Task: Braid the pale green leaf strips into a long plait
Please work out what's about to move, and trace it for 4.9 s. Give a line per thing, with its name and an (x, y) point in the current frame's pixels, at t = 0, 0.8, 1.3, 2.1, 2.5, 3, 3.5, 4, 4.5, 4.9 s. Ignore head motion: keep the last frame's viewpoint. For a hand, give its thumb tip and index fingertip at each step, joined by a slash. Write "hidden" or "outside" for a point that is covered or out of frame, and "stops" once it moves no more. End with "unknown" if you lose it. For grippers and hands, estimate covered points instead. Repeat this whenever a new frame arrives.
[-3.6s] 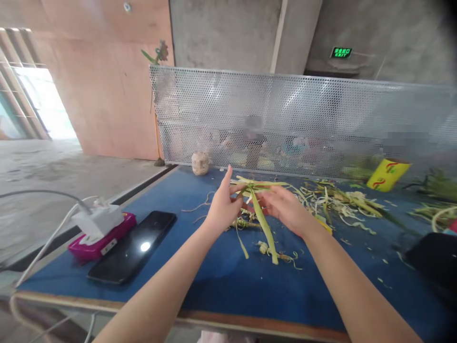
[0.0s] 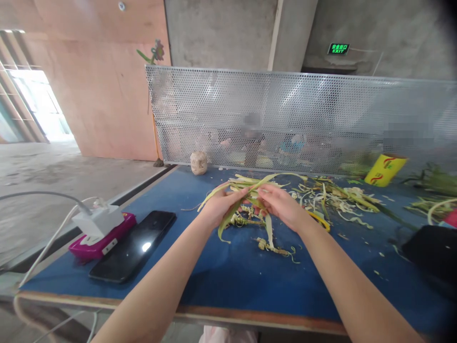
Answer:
left hand: (249, 189)/(237, 179) (246, 188)/(233, 181) (250, 189)/(235, 170) (255, 194)/(230, 167) (256, 200)/(236, 173) (262, 204)/(241, 180) (250, 189)/(239, 177) (256, 199)/(242, 178) (243, 193)/(235, 181) (248, 196)/(231, 176)
right hand: (256, 192)/(252, 193) (261, 186)/(261, 194) (248, 196)/(254, 192) (254, 189)/(255, 204) (257, 189)/(256, 191) (256, 190)/(260, 195) (259, 187)/(254, 189) (259, 189)/(255, 190) (249, 210)/(241, 211) (254, 193)/(253, 192)

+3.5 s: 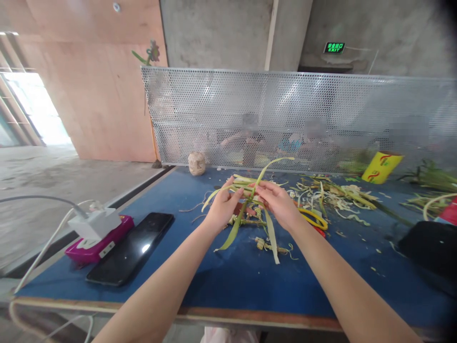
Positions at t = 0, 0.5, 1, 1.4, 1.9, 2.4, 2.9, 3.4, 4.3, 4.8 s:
pale green leaf-strip braid: (251, 193) (253, 193) (242, 194) (247, 193) (237, 193) (249, 203) (255, 207) stops
single pale green leaf strip: hidden hidden hidden hidden hidden hidden (255, 182) (273, 175) (242, 196) (252, 198)
left hand: (247, 189)/(236, 177) (253, 199)/(239, 179) (240, 194)/(231, 181) (245, 196)/(228, 176) (237, 193)/(216, 175) (246, 210)/(233, 175) (256, 208)/(242, 180) (252, 205)/(245, 197) (252, 199)/(251, 186) (251, 199)/(244, 185)
right hand: (256, 187)/(251, 189) (256, 189)/(251, 190) (246, 210)/(238, 211) (250, 193)/(250, 192) (243, 207)/(247, 214) (263, 192)/(254, 198) (256, 193)/(252, 191) (256, 189)/(253, 190) (254, 194)/(251, 183) (257, 197)/(250, 200)

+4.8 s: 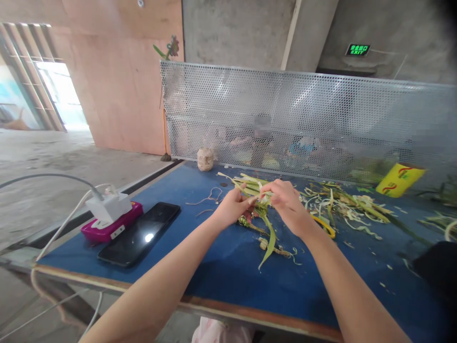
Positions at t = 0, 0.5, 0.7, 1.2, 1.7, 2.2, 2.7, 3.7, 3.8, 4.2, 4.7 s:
pale green leaf-strip braid: (260, 205) (259, 205) (260, 205) (260, 203) (260, 201) (257, 195) (257, 200) (259, 193) (258, 193) (264, 194) (264, 195)
single pale green leaf strip: (260, 197) (259, 192) (259, 192) (256, 186) hidden hidden hidden hidden hidden hidden hidden
left hand: (258, 198)/(252, 184) (258, 200)/(253, 186) (258, 199)/(255, 187) (259, 212)/(248, 180) (258, 204)/(244, 175) (254, 196)/(243, 176) (257, 205)/(226, 171) (255, 188)/(241, 164) (253, 185)/(237, 162) (263, 201)/(237, 175) (261, 196)/(239, 168)
right hand: (266, 196)/(258, 199) (263, 199)/(263, 202) (264, 201)/(263, 205) (264, 199)/(263, 201) (264, 195)/(271, 172) (261, 190)/(262, 176) (255, 205)/(251, 195) (261, 193)/(259, 194) (259, 193)/(256, 196) (260, 194)/(260, 191) (258, 195)/(259, 192)

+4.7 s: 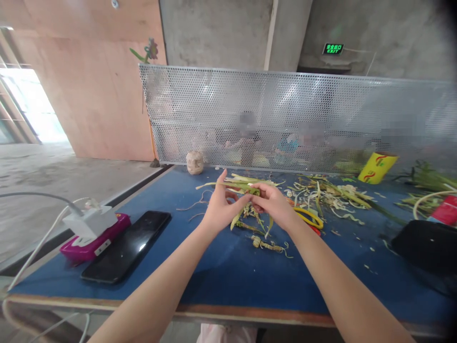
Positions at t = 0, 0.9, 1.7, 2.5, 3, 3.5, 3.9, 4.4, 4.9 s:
pale green leaf-strip braid: (252, 194) (245, 199) (248, 199) (243, 193) (241, 192) (249, 193) (248, 194) (252, 193) (245, 192)
left hand: (249, 196)/(227, 170) (250, 197)/(230, 174) (249, 198)/(234, 179) (238, 184)/(226, 174) (237, 185)/(222, 162) (249, 199)/(233, 179) (251, 206)/(238, 179) (254, 209)/(240, 176) (246, 195)/(231, 163)
right hand: (247, 195)/(248, 192) (247, 200)/(245, 183) (253, 196)/(252, 198) (242, 196)/(235, 187) (242, 193)/(241, 199) (249, 191)/(246, 190) (245, 195)/(245, 195) (254, 183)/(246, 191) (248, 189)/(241, 193)

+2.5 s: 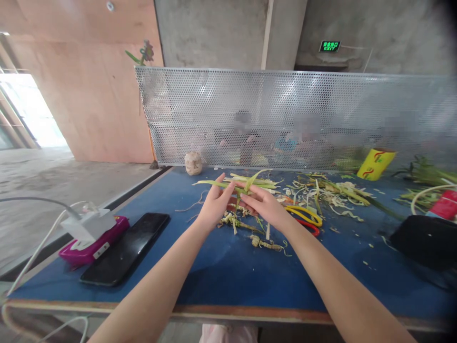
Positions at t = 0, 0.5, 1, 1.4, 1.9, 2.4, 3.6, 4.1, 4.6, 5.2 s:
left hand: (236, 183)/(225, 174) (235, 185)/(220, 162) (247, 198)/(231, 178) (250, 205)/(237, 178) (252, 208)/(238, 176) (245, 195)/(229, 163) (238, 183)/(210, 165) (242, 189)/(210, 167) (238, 185)/(216, 169) (234, 182)/(221, 171)
right hand: (241, 196)/(234, 187) (240, 193)/(239, 198) (247, 190)/(245, 189) (244, 194)/(244, 194) (252, 183)/(245, 190) (246, 189)/(240, 193) (253, 182)/(247, 180) (248, 186)/(242, 179) (241, 191)/(235, 186) (250, 185)/(241, 177)

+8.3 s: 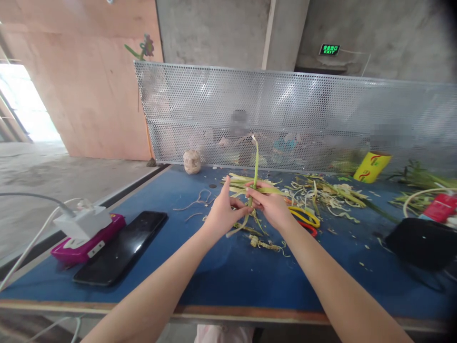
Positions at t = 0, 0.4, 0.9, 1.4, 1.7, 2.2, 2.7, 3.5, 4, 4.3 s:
pale green leaf-strip braid: (251, 201) (251, 204) (245, 193) (238, 194) (235, 193) (247, 192) (249, 192) (245, 192) (245, 192) (245, 195)
left hand: (253, 209)/(227, 177) (257, 220)/(235, 188) (240, 186)/(225, 177) (238, 187)/(220, 171) (235, 184)/(216, 169) (244, 197)/(232, 174) (244, 197)/(228, 163) (241, 199)/(223, 164) (243, 197)/(224, 163) (242, 199)/(214, 161)
right hand: (248, 189)/(246, 185) (247, 191)/(246, 189) (246, 187)/(241, 195) (238, 197)/(236, 204) (237, 195)/(233, 203) (248, 188)/(244, 189) (252, 187)/(241, 184) (247, 190)/(242, 187) (245, 190)/(243, 187) (244, 195)/(242, 192)

